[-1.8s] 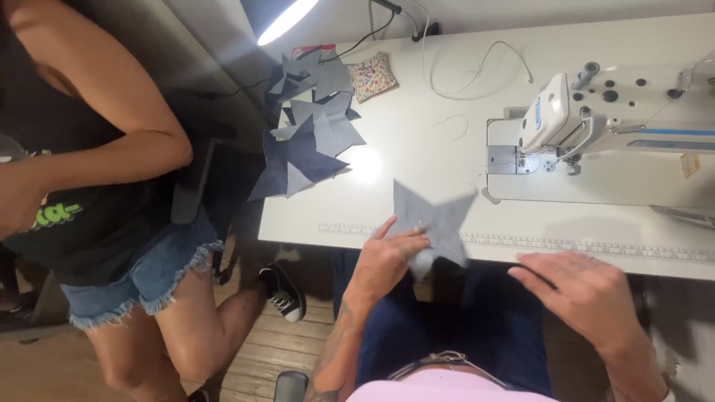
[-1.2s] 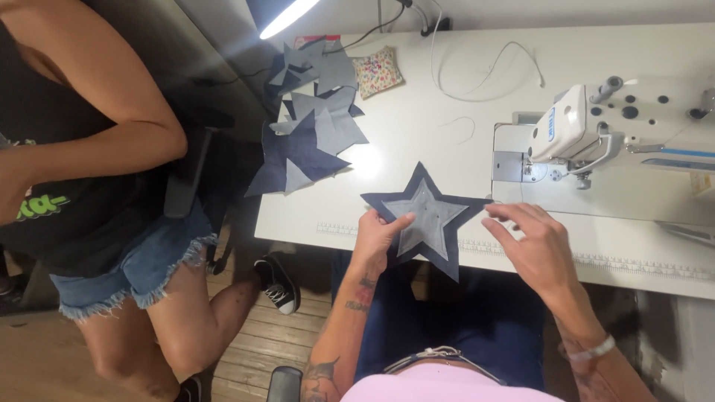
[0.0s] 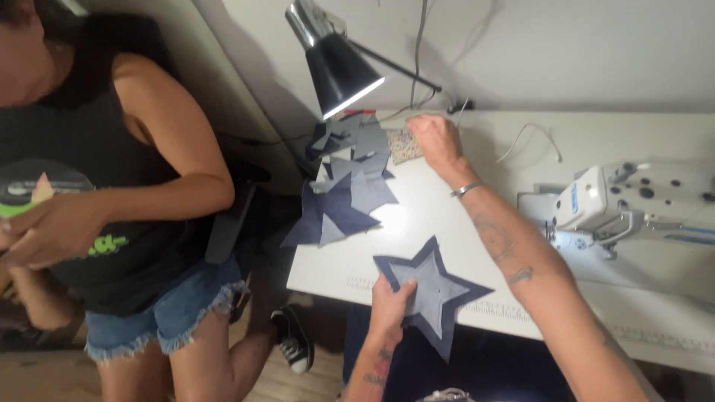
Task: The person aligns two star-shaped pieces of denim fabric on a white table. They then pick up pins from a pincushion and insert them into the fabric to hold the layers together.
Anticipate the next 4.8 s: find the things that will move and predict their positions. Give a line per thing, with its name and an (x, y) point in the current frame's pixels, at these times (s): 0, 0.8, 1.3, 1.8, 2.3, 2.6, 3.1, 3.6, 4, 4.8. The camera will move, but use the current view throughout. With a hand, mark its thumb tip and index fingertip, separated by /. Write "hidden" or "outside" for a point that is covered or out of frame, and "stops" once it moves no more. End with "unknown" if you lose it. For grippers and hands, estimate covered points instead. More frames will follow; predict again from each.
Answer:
layered denim star with dark border: (431, 290) (434, 258) (444, 252) (437, 273) (435, 273) (432, 274) (448, 273) (440, 279) (437, 279) (524, 338)
left hand: (412, 277)/(405, 261) (441, 263)/(425, 257) (452, 252)/(445, 238) (427, 274)/(421, 266) (423, 275)/(417, 274) (414, 273)/(395, 292) (438, 266)/(448, 261) (420, 275)/(394, 273) (418, 278)/(410, 279) (489, 339)/(489, 329)
right hand: (415, 132)/(415, 134) (466, 262)/(466, 259) (465, 260)/(463, 257) (431, 125)/(431, 128) (414, 145)/(410, 141) (434, 220)/(426, 222) (447, 261)/(442, 263) (441, 133)/(440, 139) (417, 137)/(412, 144) (554, 340)/(551, 327)

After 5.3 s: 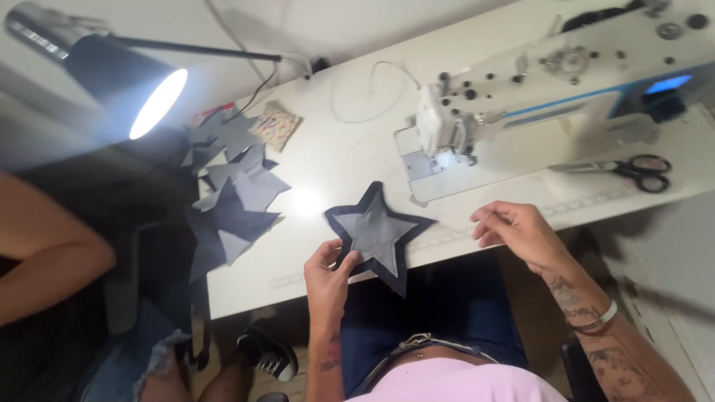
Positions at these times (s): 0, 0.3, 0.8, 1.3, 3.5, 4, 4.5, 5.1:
layered denim star with dark border: (377, 231) (355, 238) (356, 239) (340, 254) hidden hidden hidden hidden
large light denim star: (232, 132) (232, 132) (232, 132) (232, 132) (232, 132) (223, 131) (200, 155) (363, 234)
small dark denim star: hidden hidden hidden hidden hidden hidden (173, 169) (347, 198)
left hand: (355, 250)/(346, 242) (321, 260)/(301, 249) (335, 261)/(324, 238) (324, 280)/(290, 252) (197, 176)/(169, 166) (197, 152)/(191, 144) (178, 171)/(172, 162) (335, 247)/(342, 216)
right hand: (480, 216)/(471, 222) (510, 203)/(503, 215) (424, 234)/(416, 206) (349, 223)/(330, 210) unknown

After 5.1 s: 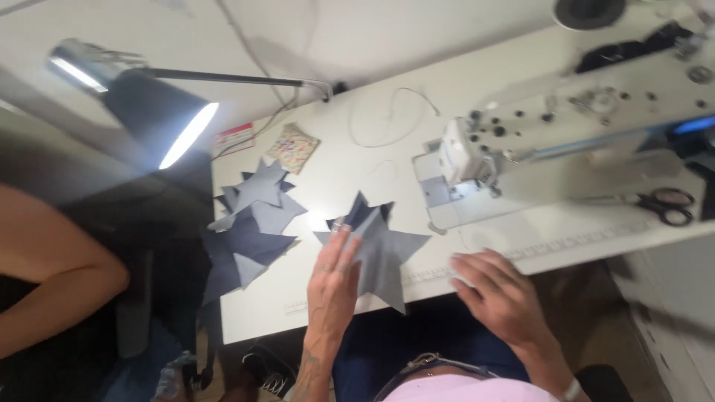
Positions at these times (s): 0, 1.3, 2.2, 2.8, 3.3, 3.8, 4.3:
large light denim star: (378, 252) (391, 240) (386, 242) stops
small dark denim star: (363, 216) (340, 199) (394, 242) (386, 245) stops
left hand: (349, 265)/(358, 235) (328, 199)/(325, 183) (379, 233)/(366, 203) (366, 240)/(353, 226) (370, 246)/(384, 231) (368, 223)/(372, 204) (370, 220)/(370, 213)
right hand: (451, 279)/(451, 263) (383, 269)/(380, 218) (405, 242)/(415, 248) (398, 249)/(411, 245) (398, 244)/(414, 234) (400, 244)/(415, 228) (399, 243)/(416, 227)

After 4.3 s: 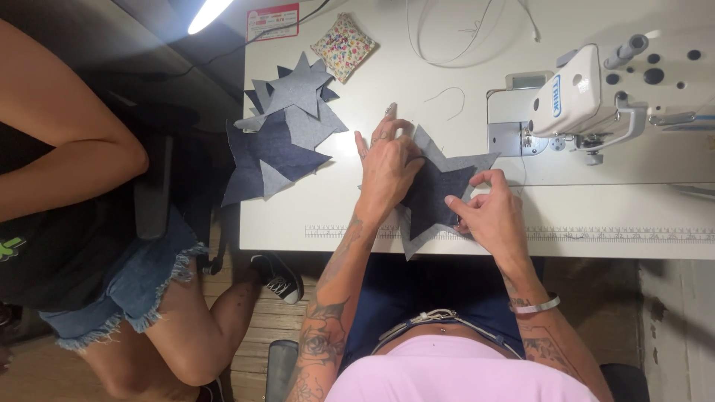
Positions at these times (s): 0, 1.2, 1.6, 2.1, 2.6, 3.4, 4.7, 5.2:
large light denim star: (430, 191) (430, 191) (430, 191) (430, 191) (430, 191) (429, 195) (395, 212) (395, 212)
small dark denim star: (431, 192) (435, 195) (434, 198) (436, 198) (431, 194) (431, 193) (573, 252) (439, 241)
left hand: (421, 164)/(423, 156) (435, 230)/(426, 172) (370, 217)/(358, 179) (407, 233)/(393, 204) (401, 227)/(381, 197) (404, 230)/(391, 211) (393, 227)/(392, 199) (417, 250)/(414, 205)
right hand: (449, 198)/(472, 184) (466, 221)/(467, 205) (470, 217)/(473, 205) (450, 221)/(478, 207) (474, 209)/(489, 201) (458, 204)/(473, 192) (593, 267)/(617, 232) (451, 236)/(448, 205)

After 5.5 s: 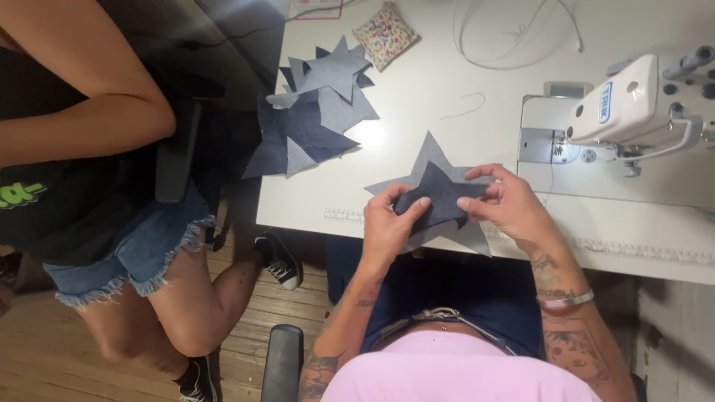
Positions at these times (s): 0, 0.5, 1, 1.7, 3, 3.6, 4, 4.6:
left hand: (431, 200)/(422, 193) (419, 198)/(412, 187) (417, 203)/(415, 208) (404, 187)/(397, 193) (377, 193)/(372, 185) (424, 228)/(406, 187) (421, 224)/(412, 193) (419, 230)/(409, 195)
right hand: (460, 204)/(469, 173) (447, 201)/(449, 181) (451, 195)/(454, 162) (456, 192)/(459, 176) (493, 185)/(514, 173) (484, 186)/(501, 174) (468, 191)/(477, 177) (469, 261)/(457, 225)

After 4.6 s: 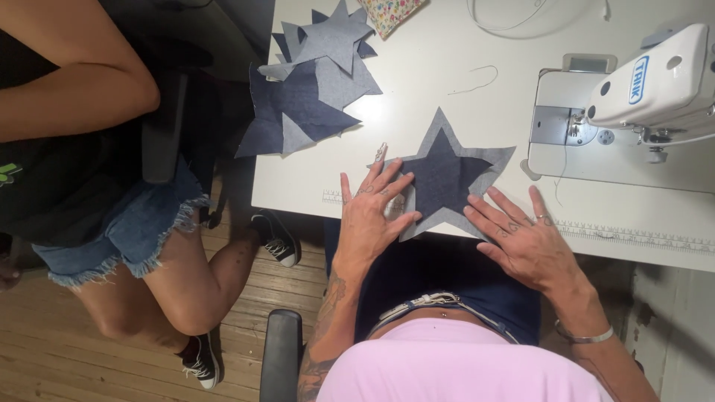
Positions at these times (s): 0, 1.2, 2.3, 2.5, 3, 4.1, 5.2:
small dark denim star: (442, 179) (442, 179) (442, 179) (442, 179) (440, 184) (485, 185) (446, 190)
left hand: (423, 216)/(413, 178) (420, 221)/(418, 175) (422, 218)/(392, 155) (387, 179)/(379, 151) (425, 222)/(402, 212) (434, 194)/(405, 146) (424, 177)/(413, 153)
right hand: (474, 249)/(462, 211) (437, 240)/(445, 184) (463, 222)/(464, 172) (491, 178)/(498, 143) (447, 194)/(428, 155) (486, 189)/(491, 179) (465, 182)/(473, 154)

